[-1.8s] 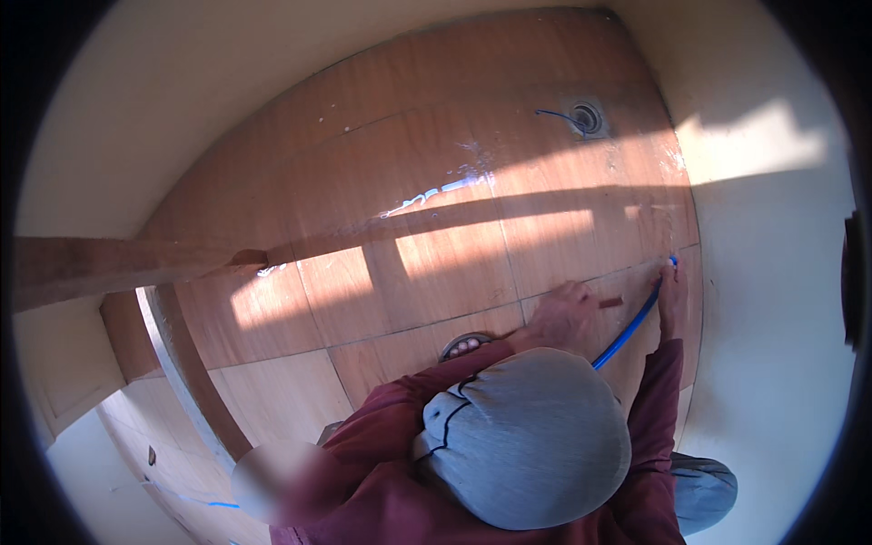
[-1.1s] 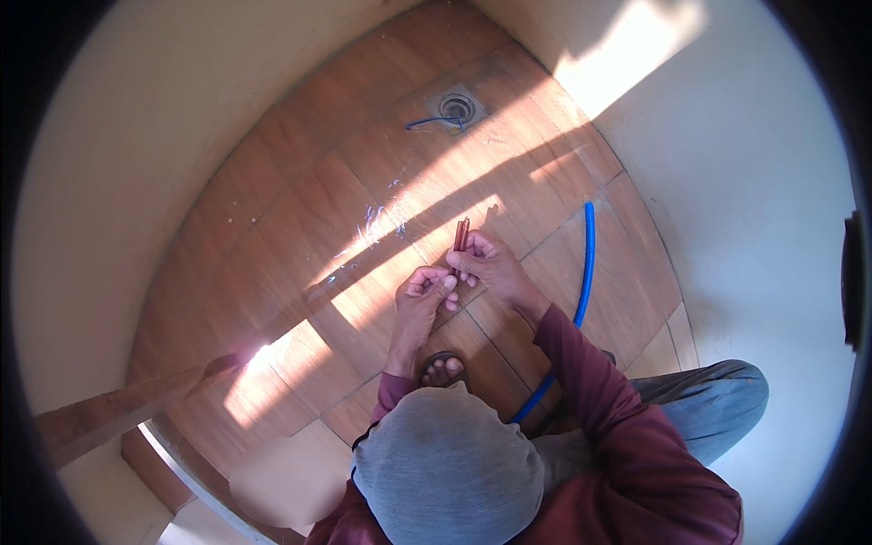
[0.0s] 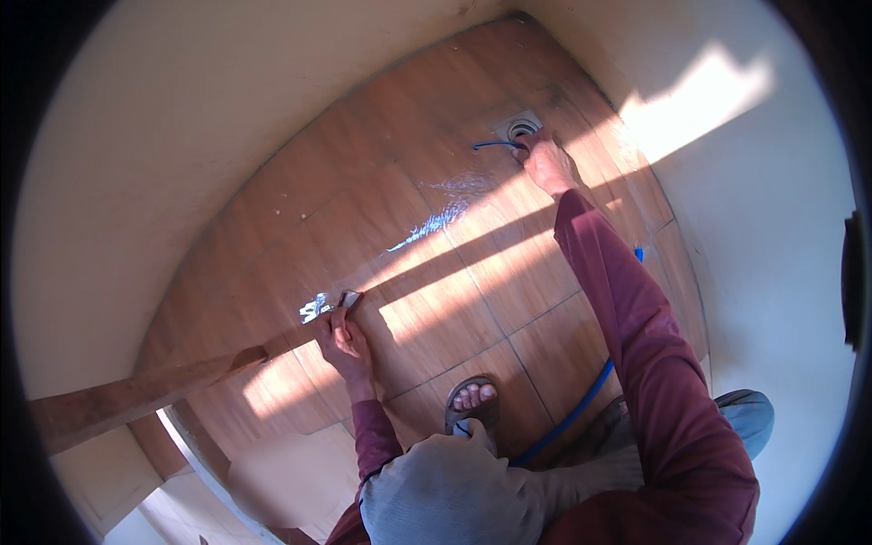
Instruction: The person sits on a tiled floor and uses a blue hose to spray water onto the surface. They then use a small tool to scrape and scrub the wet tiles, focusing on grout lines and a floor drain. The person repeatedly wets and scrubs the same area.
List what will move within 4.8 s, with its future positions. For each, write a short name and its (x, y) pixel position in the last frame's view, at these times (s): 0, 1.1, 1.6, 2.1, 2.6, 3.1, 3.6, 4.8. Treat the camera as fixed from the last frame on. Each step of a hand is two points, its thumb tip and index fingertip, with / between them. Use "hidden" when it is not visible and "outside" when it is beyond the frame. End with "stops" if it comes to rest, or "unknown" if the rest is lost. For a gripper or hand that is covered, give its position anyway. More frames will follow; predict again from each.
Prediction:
small red-brown scraper: (347, 301) hidden hidden hidden hidden (364, 287) (356, 296) hidden
thin blue plastic strip: (496, 143) (703, 242) hidden hidden hidden hidden hidden hidden
left hand: (348, 319)/(345, 306) (386, 270)/(383, 262) (395, 237)/(395, 231) (385, 241)/(385, 236) (374, 256)/(376, 253) (360, 297)/(353, 286) (359, 308)/(351, 301) (379, 296)/(371, 280)
right hand: (525, 149)/(524, 141) (718, 232)/(708, 221) unknown

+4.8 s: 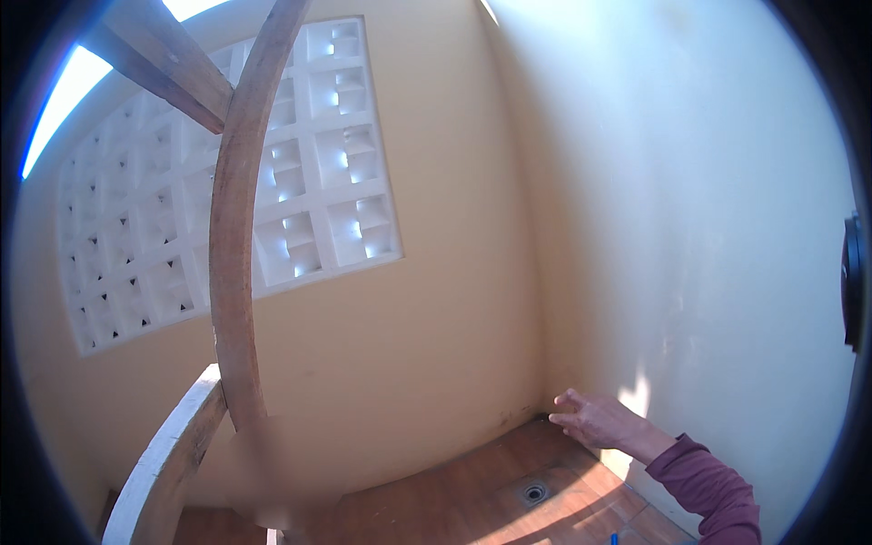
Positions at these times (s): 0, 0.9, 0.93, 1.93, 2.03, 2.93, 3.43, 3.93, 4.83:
small red-brown scraper: hidden (371, 512) (372, 510) (377, 503) (388, 505) (385, 496) (393, 504) stops
left hand: outside (381, 530)/(370, 518) (379, 520)/(368, 508) (388, 513)/(375, 504) (402, 520)/(387, 511) (398, 514)/(386, 504) (398, 516)/(385, 505) (401, 521)/(389, 509) (405, 521)/(388, 510)
right hand: (572, 428)/(560, 409) outside stops

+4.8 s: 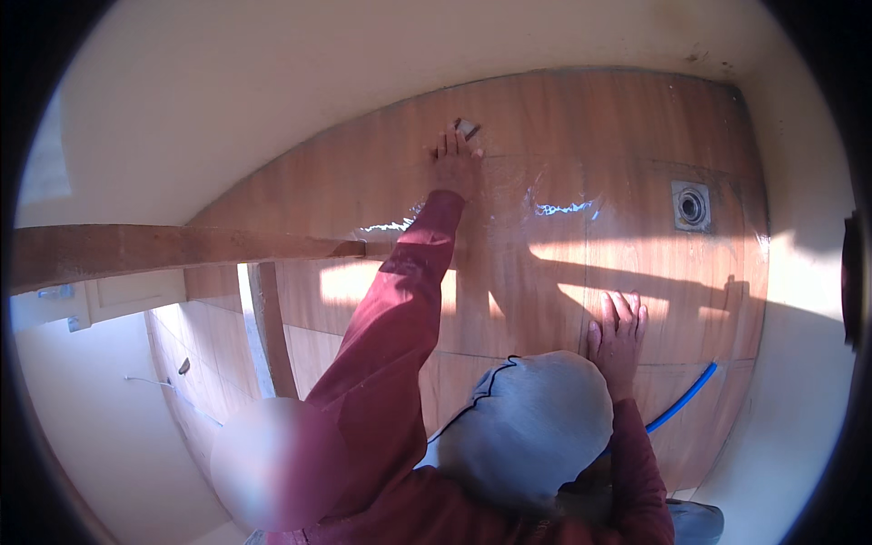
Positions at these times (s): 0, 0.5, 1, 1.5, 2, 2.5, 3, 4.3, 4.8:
small red-brown scraper: (466, 129) (469, 112) (580, 113) (685, 132) (704, 108) (731, 92) hidden (733, 91) (743, 130)
left hand: (482, 158)/(459, 135) (488, 133)/(465, 115) (651, 196)/(650, 169) (684, 166)/(678, 134) (702, 129)/(694, 101) (724, 100)/(725, 87) (728, 109)/(722, 103) (730, 99)/(731, 94) (736, 133)/(744, 128)
right hand: (597, 325)/(610, 297) (595, 328)/(608, 302) (593, 327)/(606, 298) (582, 329)/(598, 303) (583, 327)/(599, 303) (583, 331)/(594, 310) (577, 333)/(587, 309) stops

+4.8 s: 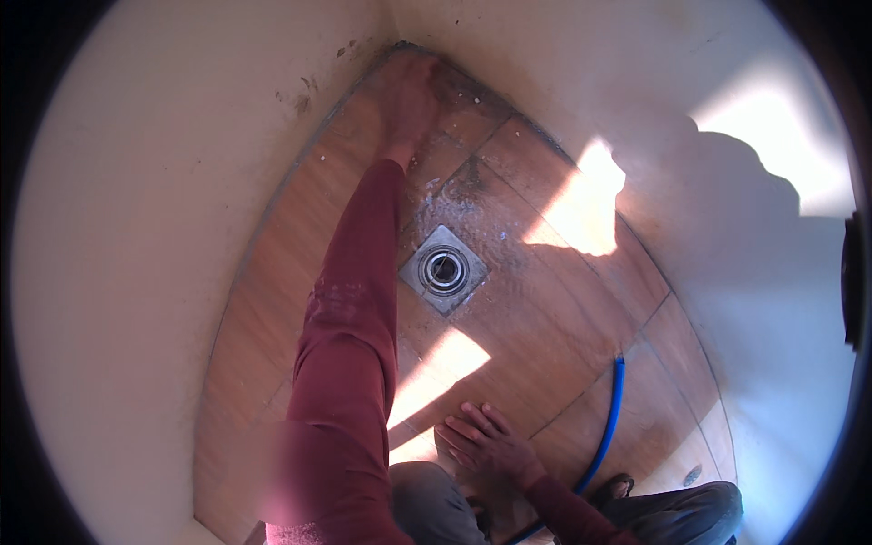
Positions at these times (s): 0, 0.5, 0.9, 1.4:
left hand: (432, 82)/(437, 64) (499, 171)/(522, 155) (502, 149)/(515, 123) (438, 175)/(450, 149)

